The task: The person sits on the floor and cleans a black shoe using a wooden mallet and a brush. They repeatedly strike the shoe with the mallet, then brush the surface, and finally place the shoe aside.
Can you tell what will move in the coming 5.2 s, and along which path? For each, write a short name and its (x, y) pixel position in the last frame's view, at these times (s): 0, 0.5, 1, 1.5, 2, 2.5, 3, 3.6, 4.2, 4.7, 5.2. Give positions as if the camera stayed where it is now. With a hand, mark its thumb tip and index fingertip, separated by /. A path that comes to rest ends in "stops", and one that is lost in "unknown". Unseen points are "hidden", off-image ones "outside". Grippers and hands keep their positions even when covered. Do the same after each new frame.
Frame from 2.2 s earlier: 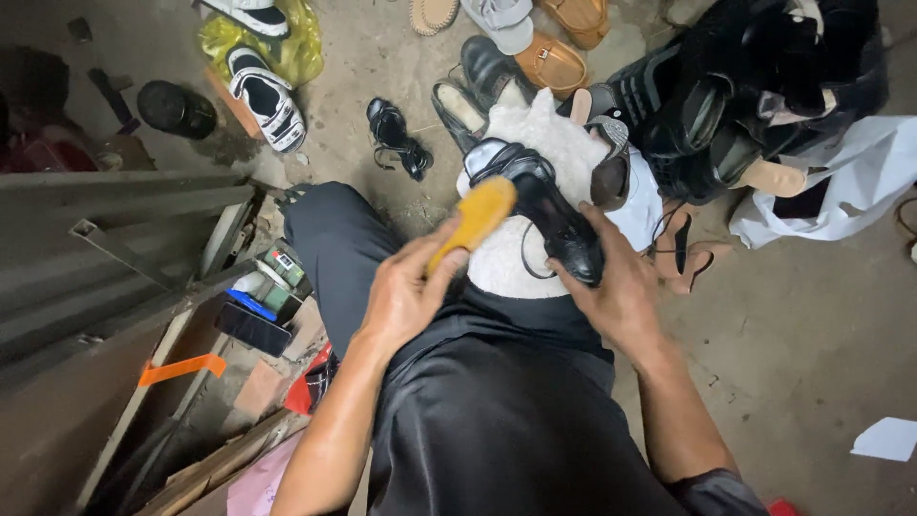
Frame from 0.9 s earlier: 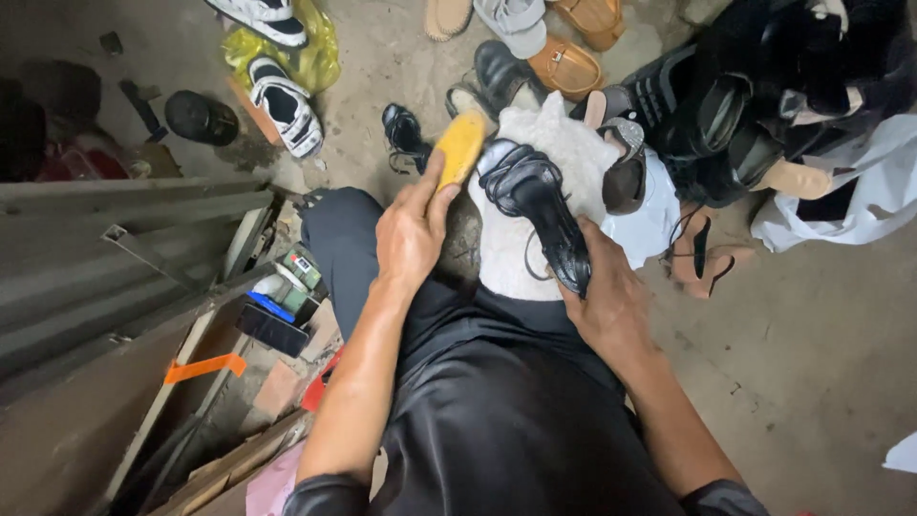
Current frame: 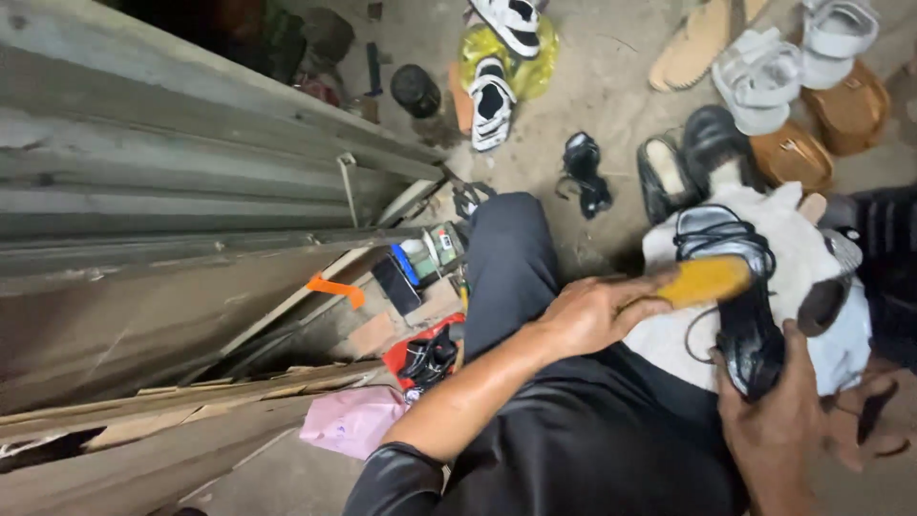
yellow wooden shoe brush: (698, 282) (699, 268) (698, 266) (692, 267) (692, 266) (695, 263) (749, 279) (757, 327) (755, 364) (716, 345) (703, 335)
black strappy heeled sandal: (736, 298) (737, 298) (735, 293) (737, 295) (733, 296) (736, 295) (788, 332) (759, 312) (750, 287) (797, 272) (785, 276)
left hand: (660, 323)/(679, 312) (664, 317)/(683, 304) (666, 307)/(684, 308) (665, 311)/(681, 296) (655, 307)/(681, 291) (667, 315)/(681, 299) (694, 302)/(708, 261) (700, 348)/(725, 314) (703, 378)/(715, 357) (658, 355)/(675, 321) (648, 349)/(667, 323)
right hand: (715, 359)/(790, 323) (714, 361)/(790, 322) (718, 360)/(787, 318) (716, 362)/(787, 319) (717, 358)/(784, 320) (711, 352)/(789, 319) (821, 373)/(823, 343) (855, 367)/(809, 323) (850, 363)/(820, 325) (797, 334)/(811, 306) (762, 332)/(792, 300)

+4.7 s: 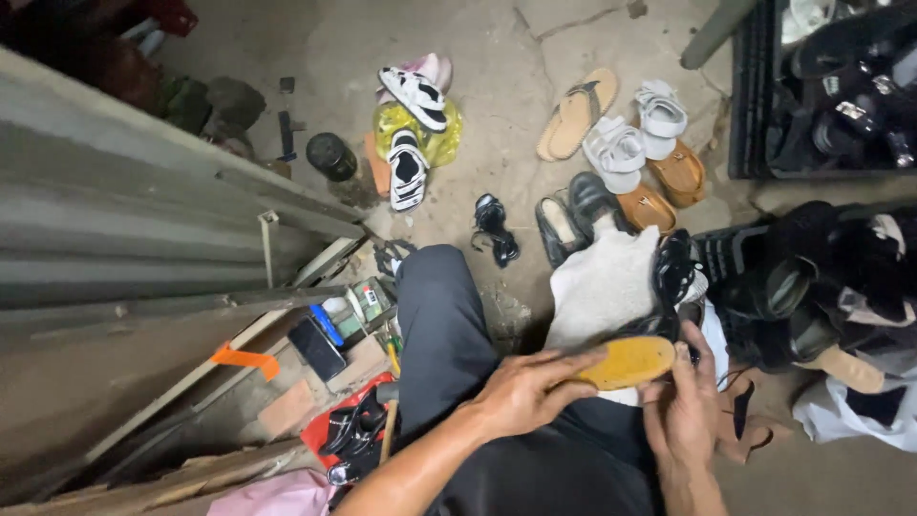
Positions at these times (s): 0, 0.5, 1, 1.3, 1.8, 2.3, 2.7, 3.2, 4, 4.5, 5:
yellow wooden shoe brush: (623, 363) (613, 355) (614, 353) (608, 325) (587, 317) (489, 357) (499, 379) (500, 364) (465, 289) stops
black strappy heeled sandal: (671, 298) (666, 301) (637, 302) (644, 308) (643, 310) (616, 303) (600, 314) (605, 316) (674, 256) (672, 258) (665, 242)
left hand: (580, 377)/(590, 345) (572, 373)/(583, 348) (564, 365)/(581, 342) (580, 357)/(593, 327) (559, 352)/(569, 342) (493, 394)/(471, 345) (506, 422)/(478, 365) (501, 402)/(484, 350) (468, 310)/(457, 294) stops
right hand: (679, 348)/(684, 325) (654, 349)/(671, 321) (633, 360)/(654, 321) (644, 361)/(672, 330) (652, 364)/(681, 329) (638, 358)/(657, 320) (631, 377)/(635, 341) (604, 394)/(645, 343) (686, 280)/(703, 256) (679, 270)/(707, 254) (503, 202)/(514, 184)

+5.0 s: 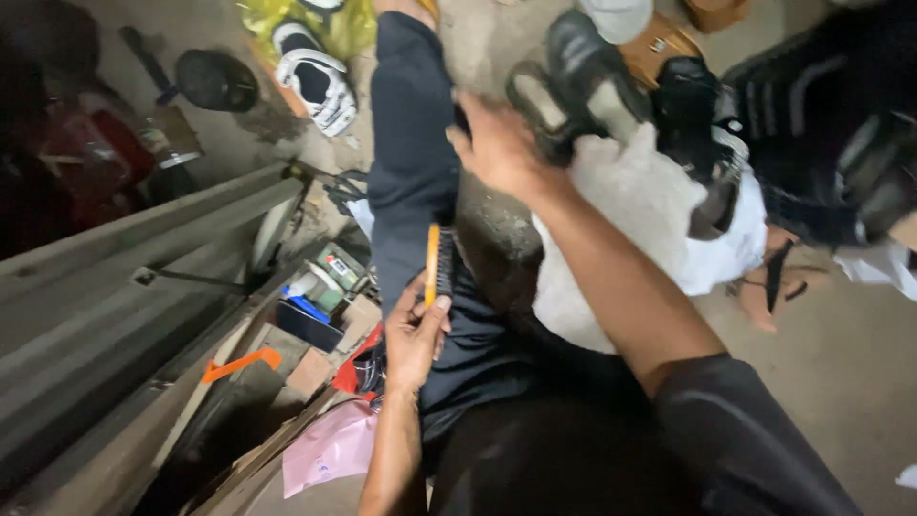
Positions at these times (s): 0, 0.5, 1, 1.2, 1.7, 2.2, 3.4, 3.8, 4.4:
yellow wooden shoe brush: (437, 267) (430, 263) (415, 268) (418, 264) (416, 265) (402, 307) (385, 278) (380, 269) (467, 232)
black strappy heeled sandal: (463, 135) (463, 135) (463, 135) (467, 137) (484, 167) stops
black flat leather sandal: hidden hidden hidden hidden hidden hidden hidden outside (643, 283)
left hand: (442, 299)/(431, 275) (434, 294)/(425, 270) (420, 295)/(416, 270) (420, 294)/(416, 268) (422, 297)/(427, 290) (416, 328)/(412, 351) unknown
right hand: (450, 132)/(459, 95) (457, 150)/(474, 118) (466, 171)/(487, 150) (478, 164)/(490, 158) (508, 194)/(519, 184) (636, 126)/(608, 169) unknown

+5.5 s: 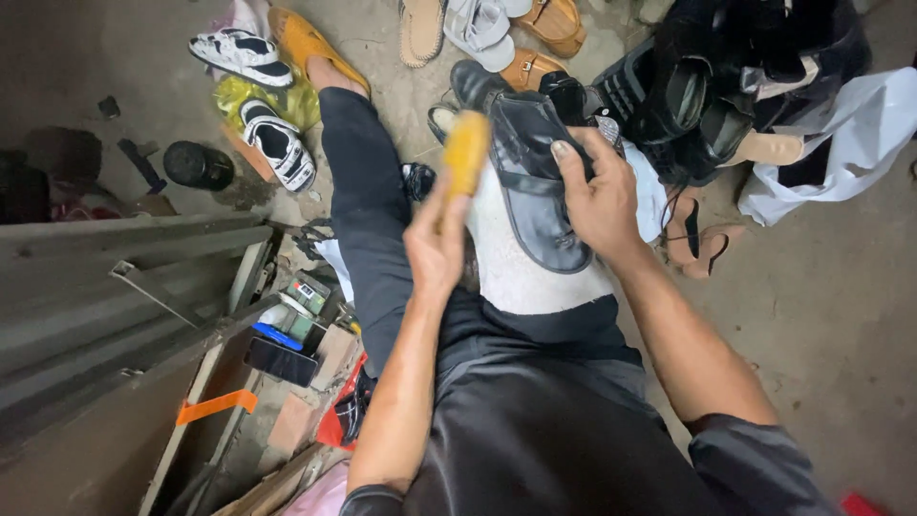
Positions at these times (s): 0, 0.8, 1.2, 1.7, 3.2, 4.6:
yellow wooden shoe brush: (464, 158) (482, 122) (495, 211) (533, 251) (468, 157) (494, 180)
black flat leather sandal: (540, 182) (524, 187) (535, 183) (546, 177) (578, 158) (548, 164)
left hand: (461, 200)/(448, 176) (483, 165)/(470, 131) (484, 253)/(481, 224) (517, 290)/(518, 263) (454, 206)/(442, 171) (484, 226)/(477, 196)
right hand: (559, 142)/(551, 135) (552, 150)/(545, 151) (568, 142)/(558, 143) (582, 139)/(570, 143) (577, 170)/(549, 166) (571, 200)/(585, 182)

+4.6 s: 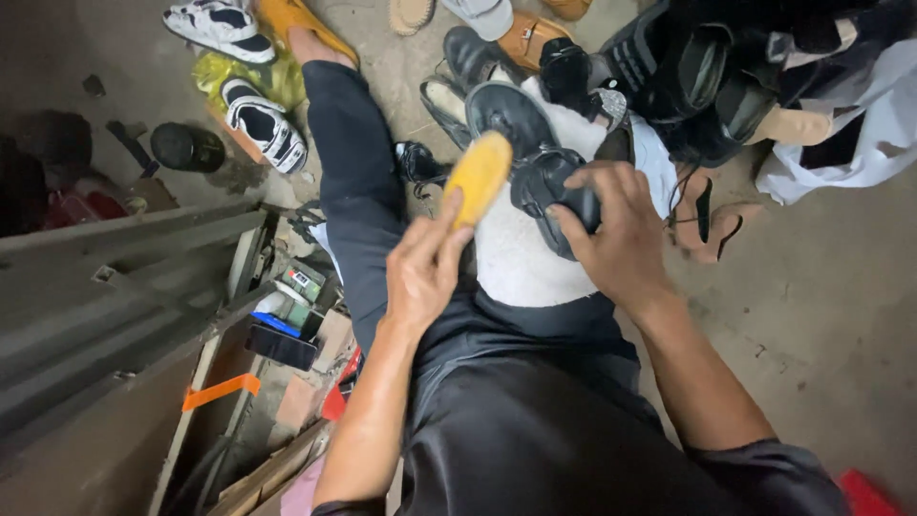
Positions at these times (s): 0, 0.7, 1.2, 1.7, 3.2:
yellow wooden shoe brush: (476, 182) (351, 234) stops
black flat leather sandal: (533, 165) (544, 155) (619, 40) outside hidden
left hand: (466, 231)/(457, 199) (347, 260)/(341, 247) (341, 252)/(338, 237) (340, 250)/(336, 237) (348, 261)/(339, 248)
right hand: (559, 204)/(573, 186) (562, 180)/(574, 170) (631, 76)/(636, 72) outside (586, 276)/(577, 273)

